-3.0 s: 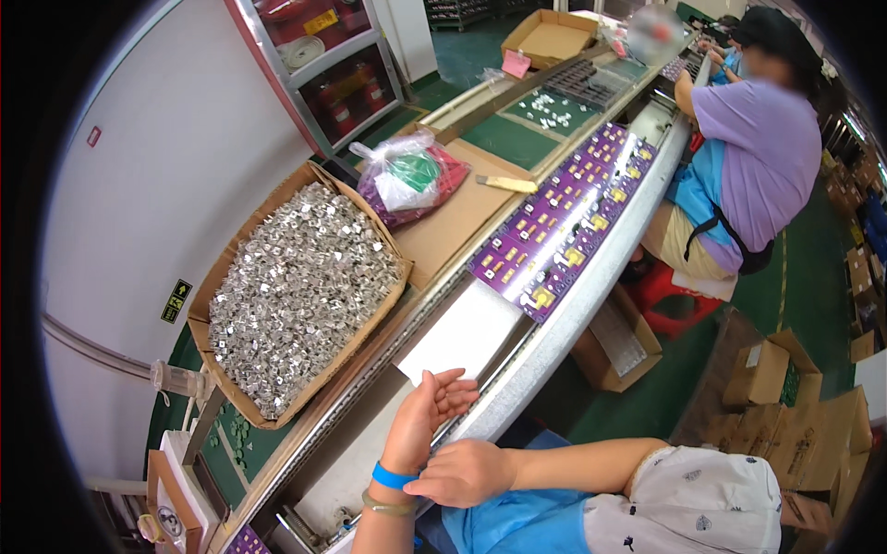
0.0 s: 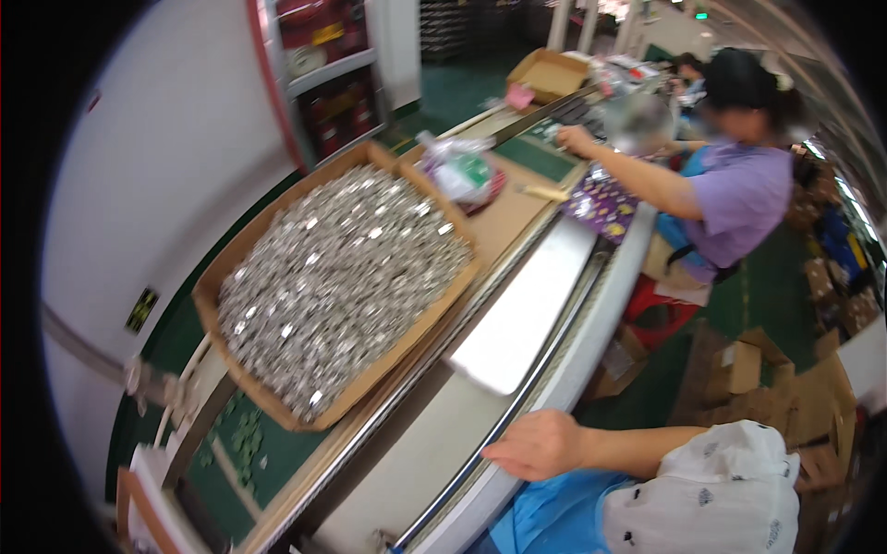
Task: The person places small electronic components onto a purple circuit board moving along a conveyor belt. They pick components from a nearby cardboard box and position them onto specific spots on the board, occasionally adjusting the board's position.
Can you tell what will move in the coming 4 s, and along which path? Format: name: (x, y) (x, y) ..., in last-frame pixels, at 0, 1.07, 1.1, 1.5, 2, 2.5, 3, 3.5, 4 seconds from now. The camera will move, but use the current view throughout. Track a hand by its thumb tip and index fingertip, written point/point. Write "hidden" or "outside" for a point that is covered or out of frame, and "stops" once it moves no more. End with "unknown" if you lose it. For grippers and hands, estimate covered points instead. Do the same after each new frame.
purple circuit board: hidden (371, 497) (378, 490) (436, 422) (474, 396) stops
purple circuit board: hidden outside outside (329, 542) (349, 524) stops
small metal terminal: hidden hidden hidden hidden hidden hidden (469, 320) (469, 339) (470, 329)
small metal terminal: hidden hidden hidden hidden hidden hidden hidden (441, 344) (455, 368)
left hand: outside outside outside outside (439, 446)/(427, 433) (427, 308)/(417, 301) (425, 294)/(416, 291) (445, 355)/(430, 333) (456, 376)/(452, 361)
right hand: (503, 456)/(488, 450) (513, 457)/(504, 456) (514, 459)/(504, 458) (519, 463)/(514, 461) (459, 285)/(450, 277) (444, 273)/(436, 266) (482, 323)/(470, 316) (475, 336)/(469, 332) (462, 292)/(457, 285)

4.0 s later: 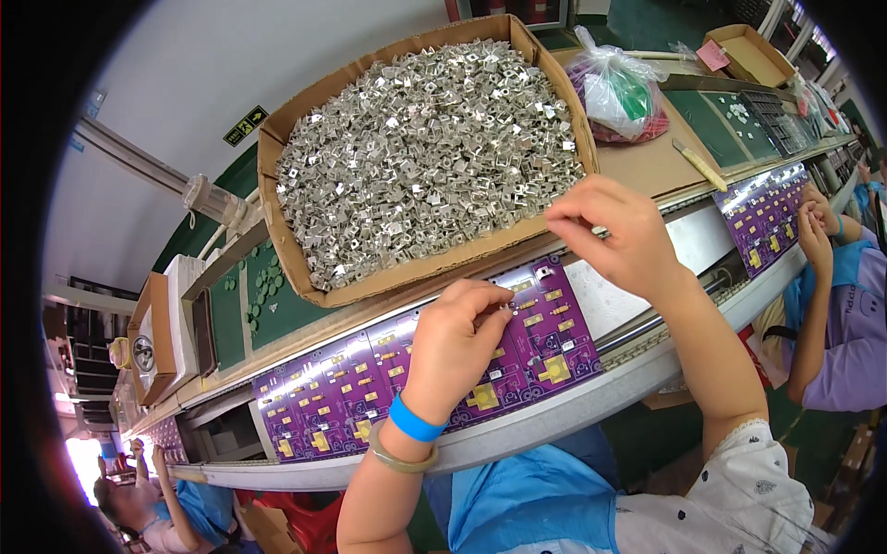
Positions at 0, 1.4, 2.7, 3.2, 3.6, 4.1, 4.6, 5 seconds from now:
small metal terminal: hidden hidden (473, 220) (467, 307) (468, 299) stops
small metal terminal: hidden hidden (444, 226) (443, 336) (445, 333) (434, 338) stops
left hand: (504, 312)/(509, 294) (476, 231)/(473, 221) (438, 231)/(449, 214) (439, 340)/(441, 327) (443, 339)/(446, 329) (430, 314)/(428, 301) (467, 236)/(461, 230) (392, 244)/(397, 223)
right hand: (557, 225)/(554, 214) (519, 201)/(529, 200) (498, 238)/(483, 220) (483, 309)/(473, 297) (489, 302)/(475, 290) (493, 268)/(489, 256) (500, 221)/(502, 216) (484, 223)/(488, 213)

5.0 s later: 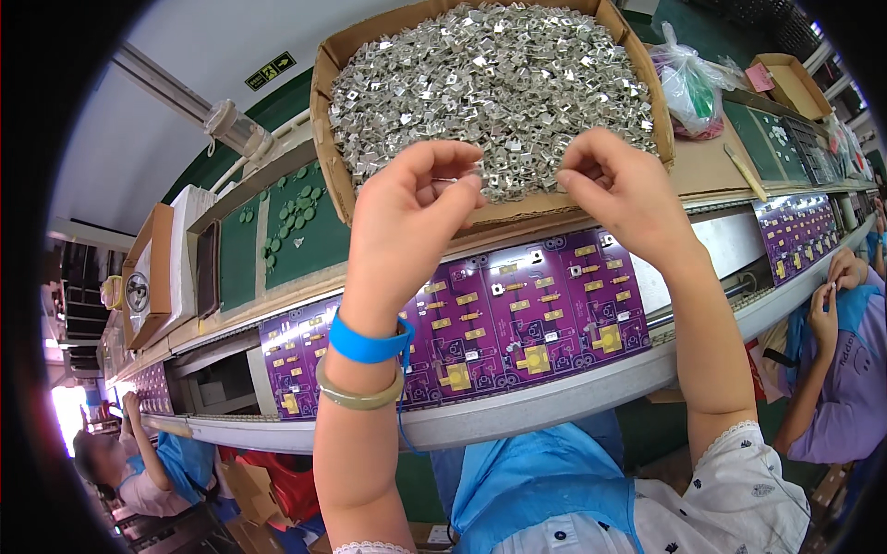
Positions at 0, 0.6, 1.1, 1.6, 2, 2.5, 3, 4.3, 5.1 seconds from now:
small metal terminal: (561, 180) (469, 270) (461, 278) (463, 287) (460, 289) (457, 291) hidden (462, 273) (462, 273)
small metal terminal: (475, 166) (400, 286) (406, 295) (425, 308) (415, 330) (420, 308) (421, 309) (348, 306) (350, 328)
small metal terminal: hidden hidden hidden hidden hidden hidden hidden (393, 243) (370, 298)
left hand: (473, 179)/(477, 160) (407, 300)/(415, 266) (409, 303)/(412, 275) (421, 318)/(428, 300) (408, 353)/(429, 339) (409, 318)/(422, 298) (422, 314)/(429, 293) (347, 316)/(349, 298) (357, 336)/(353, 312)
right hand: (565, 178)/(566, 170) (480, 274)/(471, 265) (475, 277)/(470, 272) (471, 288)/(474, 279) (471, 297)/(471, 286) (470, 296)/(478, 289) (476, 270)/(478, 260) (407, 248)/(396, 220) (396, 297)/(381, 293)

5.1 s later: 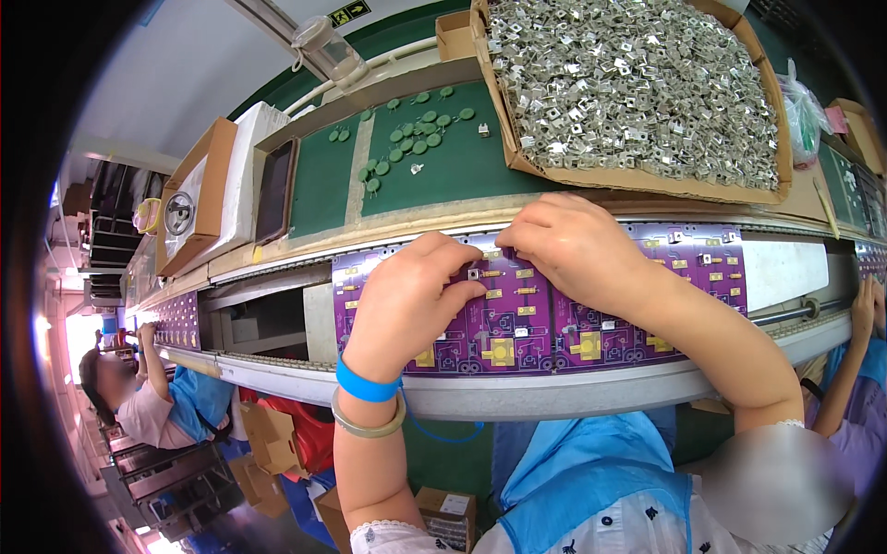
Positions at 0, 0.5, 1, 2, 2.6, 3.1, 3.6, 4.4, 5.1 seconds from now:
small metal terminal: (500, 245) (508, 243) (519, 245) stops
small metal terminal: hidden hidden hidden (602, 112) (451, 258) (414, 252) (414, 255) (440, 254) (440, 254)
small metal terminal: hidden hidden hidden hidden (389, 206) (397, 274) (404, 281) (409, 269) (399, 282)
left hand: (472, 286)/(473, 257) (478, 192)/(477, 177) (557, 137)/(566, 120) (577, 121)/(591, 105) (396, 220)/(397, 189) (393, 284)/(398, 260) (394, 286)/(399, 272) (400, 276)/(402, 256) (612, 125)/(611, 120)
right hand: (528, 249)/(512, 242) (519, 255)/(510, 240) (608, 146)/(605, 131) (619, 119)/(614, 109) (466, 261)/(454, 248) (450, 252)/(422, 243) (442, 255)/(435, 254) (494, 192)/(485, 180) (645, 149)/(638, 129)

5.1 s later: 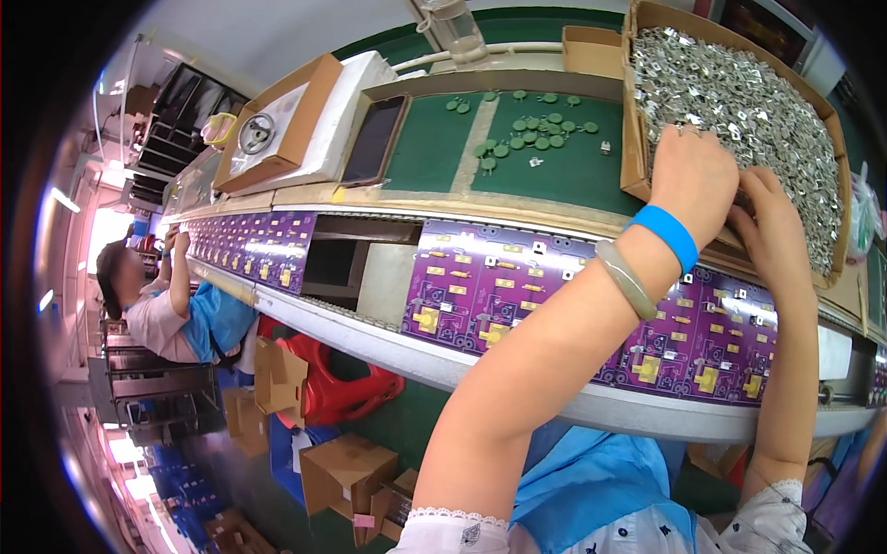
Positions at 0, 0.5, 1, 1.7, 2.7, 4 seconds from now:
small metal terminal: hidden (735, 178) (672, 172) (470, 235) (476, 241) hidden
small metal terminal: hidden hidden (427, 201) (432, 249) (433, 251) hidden
left hand: (711, 178)/(710, 172) (718, 164)/(715, 152) (421, 207)/(431, 184) (424, 255)/(428, 243) (425, 258)/(430, 243) (485, 166)/(475, 146)
right hand: (733, 207)/(732, 188) (740, 189)/(736, 169) (683, 182)/(674, 160) (483, 238)/(477, 229) (485, 241)/(483, 238) (539, 196)/(518, 176)

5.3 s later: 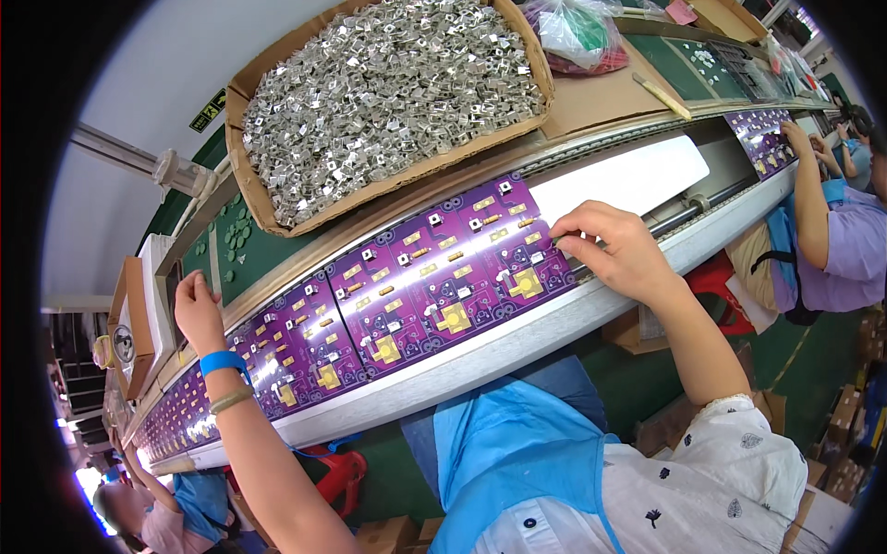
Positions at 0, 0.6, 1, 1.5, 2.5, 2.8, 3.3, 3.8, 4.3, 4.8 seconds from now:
green disc component: hidden hidden hidden hidden hidden (541, 370) (492, 280) (490, 282) (487, 288) hidden
left hand: (198, 277)/(201, 272) (539, 329)/(554, 323) (569, 332)/(556, 288) (574, 334)/(557, 291) (563, 358)/(549, 299) (559, 371)/(530, 304) (532, 348)/(500, 307) (537, 350)/(506, 307) (536, 353)/(506, 309) (434, 345)/(429, 301)
right hand: (566, 245)/(557, 233) (571, 250)/(566, 238) (569, 252)/(565, 241) (563, 253)/(559, 240) (576, 345)/(563, 314) (558, 381)/(547, 361) (508, 284)/(496, 271) (500, 282)/(495, 272) (498, 291)/(489, 276) (478, 337)/(464, 315)

